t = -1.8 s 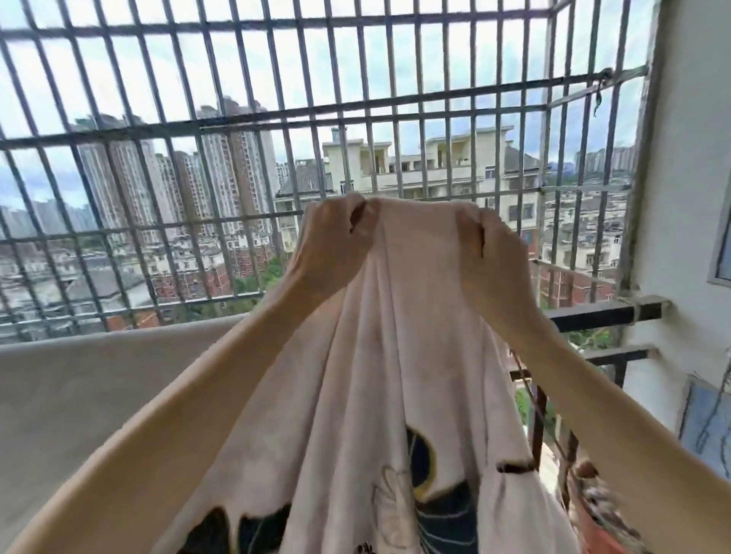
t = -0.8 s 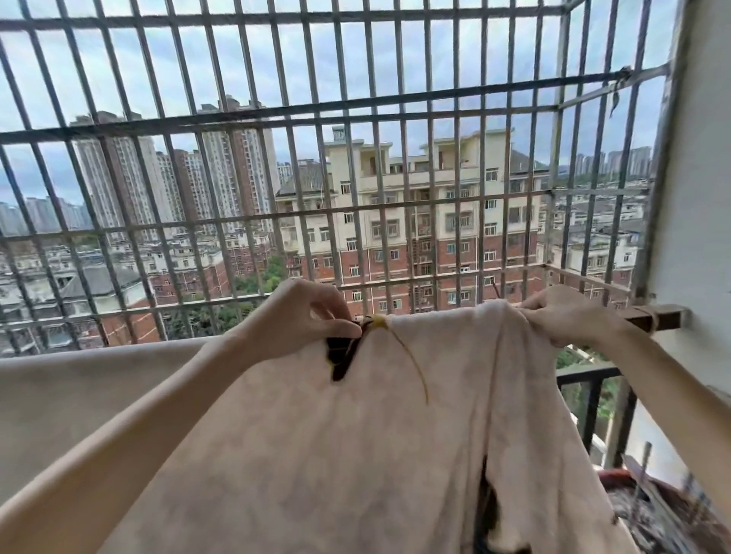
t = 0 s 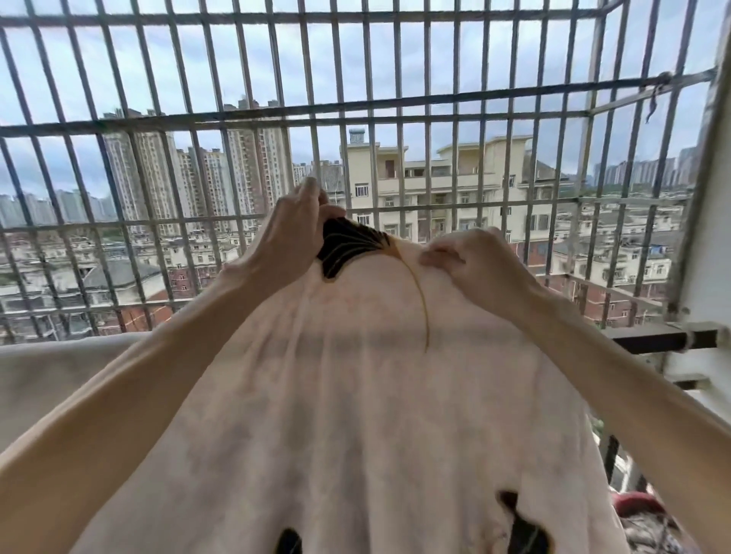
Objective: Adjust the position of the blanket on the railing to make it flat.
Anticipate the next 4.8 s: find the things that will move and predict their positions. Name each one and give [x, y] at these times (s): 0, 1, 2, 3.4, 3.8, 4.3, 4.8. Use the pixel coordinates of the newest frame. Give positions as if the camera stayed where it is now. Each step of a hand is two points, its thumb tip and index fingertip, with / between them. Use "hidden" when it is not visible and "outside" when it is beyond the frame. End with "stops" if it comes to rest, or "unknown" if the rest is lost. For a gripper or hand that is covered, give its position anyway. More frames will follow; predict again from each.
pink blanket with ginkgo leaf pattern: [348, 411] [203, 510] outside outside outside outside outside
left hand: [330, 201]/[325, 203] [88, 373]/[87, 341] [6, 309]/[9, 305] outside outside outside outside
right hand: [418, 256]/[420, 262] [266, 341]/[263, 330] [107, 336]/[93, 342] outside outside outside outside

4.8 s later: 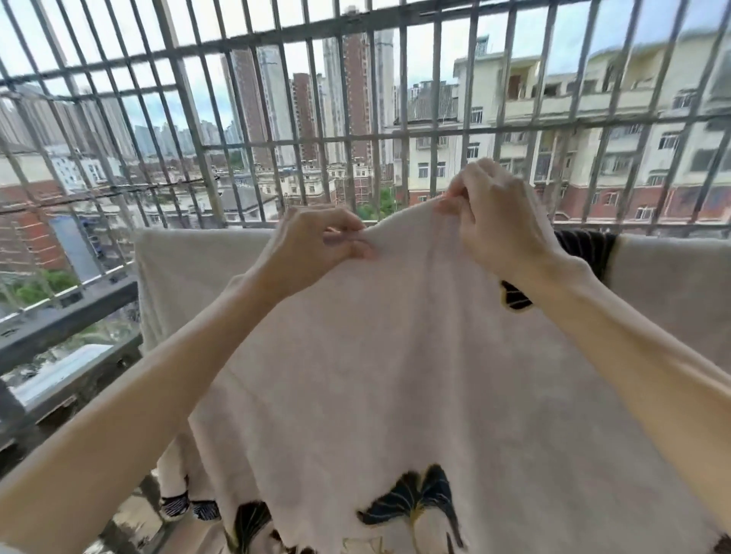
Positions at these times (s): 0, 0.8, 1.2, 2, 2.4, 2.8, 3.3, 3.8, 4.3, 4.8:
pink blanket with ginkgo leaf pattern: [411, 383] [384, 280] [339, 328] [319, 338] [304, 309] [320, 239] [304, 292] [279, 304] [284, 294] [302, 292]
left hand: [374, 247]/[367, 232] [328, 155]/[326, 165] [293, 227]/[283, 222] [226, 242]/[222, 241] [210, 175]/[207, 179] [221, 87]/[215, 93] [258, 194]/[260, 201] [262, 222]/[254, 233] [249, 176]/[244, 180] [257, 202]/[244, 210]
right hand: [461, 194]/[454, 194] [438, 129]/[449, 130] [386, 226]/[394, 229] [305, 241]/[319, 238] [334, 180]/[327, 176] [345, 61]/[337, 56] [380, 215]/[393, 209] [287, 201]/[311, 211] [277, 207]/[286, 205] [294, 189]/[302, 191]

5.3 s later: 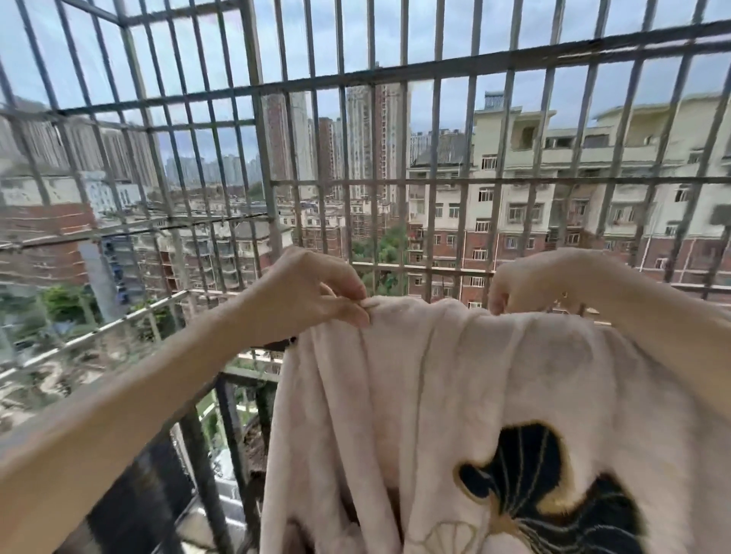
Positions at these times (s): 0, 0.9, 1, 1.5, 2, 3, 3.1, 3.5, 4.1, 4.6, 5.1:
pink blanket with ginkgo leaf pattern: [480, 428] [419, 349] [426, 365] [478, 463] outside outside [696, 544] [589, 527] [447, 464] [392, 453] [403, 465]
left hand: [372, 321]/[370, 307] [308, 172]/[303, 178] [340, 207]/[332, 212] [413, 291]/[398, 311] [426, 306]/[426, 301] [476, 475]/[468, 490] [477, 496]/[467, 513] outside [298, 542]/[283, 499] [146, 490]/[154, 488] [233, 549]/[241, 550]
right hand: [509, 322]/[505, 333] [374, 173]/[367, 172] [396, 196]/[395, 195] [444, 315]/[441, 325] [556, 376]/[561, 328] [547, 547]/[615, 549] [527, 528]/[581, 528] outside [297, 532]/[312, 553] [413, 540]/outside outside

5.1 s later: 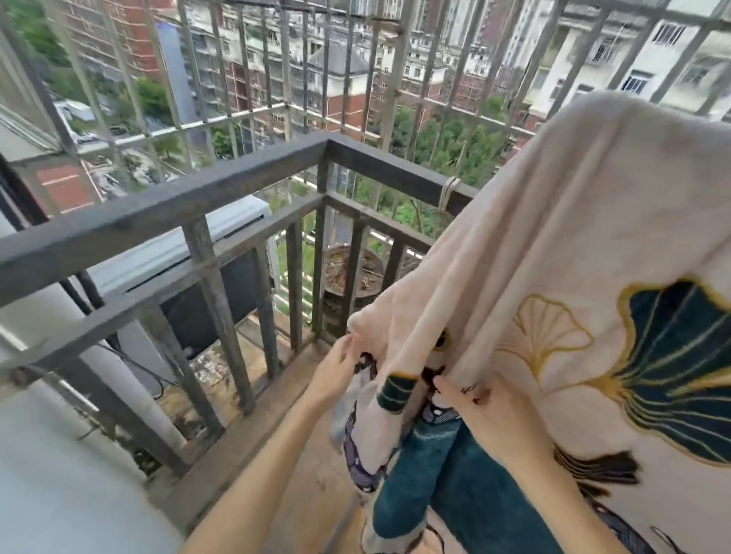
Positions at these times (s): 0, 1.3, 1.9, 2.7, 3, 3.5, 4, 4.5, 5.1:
pink blanket with ginkgo leaf pattern: [560, 326] [672, 379] outside [677, 401] [594, 338] [637, 343] [698, 360] [693, 355] outside
left hand: [365, 334]/[359, 338] [401, 409]/[371, 390] [567, 532]/[572, 546] [431, 312]/[435, 321] [299, 231]/[302, 244] [435, 242]/[428, 234] [543, 196]/[522, 201] [497, 204]/[503, 213] [498, 319]/[481, 292]
right hand: [440, 379]/[468, 394] [501, 449]/[504, 447] outside/[591, 514] [489, 356]/[506, 356] [544, 338]/[544, 373] [532, 363]/[545, 386] [556, 372]/[546, 365] [567, 364]/[561, 358] [682, 487]/[669, 476]

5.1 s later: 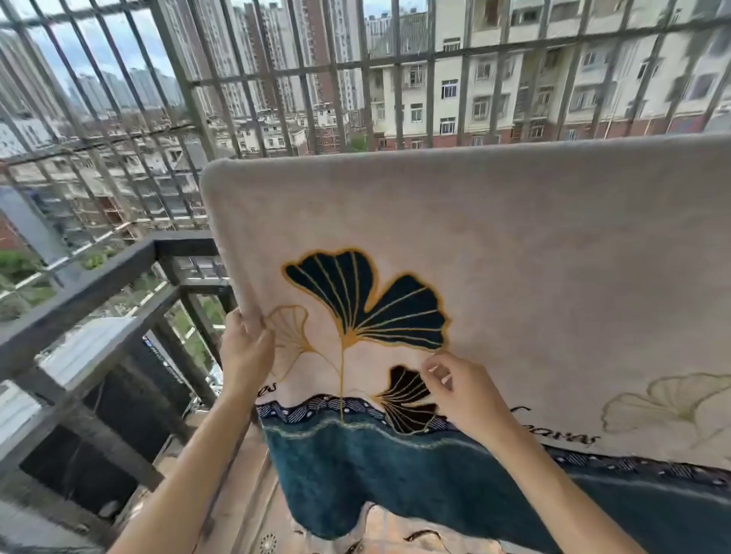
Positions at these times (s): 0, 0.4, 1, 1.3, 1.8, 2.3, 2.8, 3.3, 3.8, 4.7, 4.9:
pink blanket with ginkgo leaf pattern: [497, 326] [556, 337] [556, 337] [556, 337] outside outside outside outside outside outside outside
left hand: [266, 323]/[253, 309] [457, 474]/[451, 443] outside outside outside outside outside outside outside outside outside
right hand: [422, 371]/[420, 368] [618, 511]/[610, 486] outside outside outside outside outside outside outside outside outside

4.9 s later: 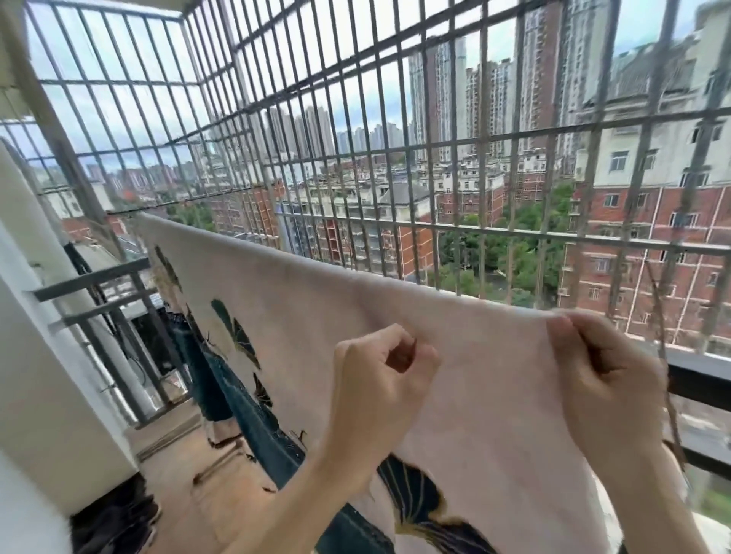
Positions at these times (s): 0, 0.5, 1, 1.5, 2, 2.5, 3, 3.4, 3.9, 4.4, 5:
pink blanket with ginkgo leaf pattern: [320, 366] [293, 360] [348, 382] [341, 379] [353, 377] [322, 340] [361, 377] [354, 411] [353, 418] [314, 425] [359, 453]
left hand: [429, 339]/[423, 372] [374, 296]/[366, 279] [414, 265]/[401, 300] [393, 266]/[371, 303] [391, 272]/[364, 305] [419, 320]/[373, 332] [418, 395]/[441, 451] [401, 412]/[403, 426] [352, 441]/[366, 446] outside outside
right hand: [545, 324]/[530, 337] [393, 359]/[395, 358] [424, 366]/[416, 384] [396, 372]/[385, 386] [413, 373]/[408, 388] [424, 380]/[421, 395] [472, 343]/[497, 369] [450, 380]/[427, 384] [432, 361]/[454, 374] [471, 492]/[464, 488] outside

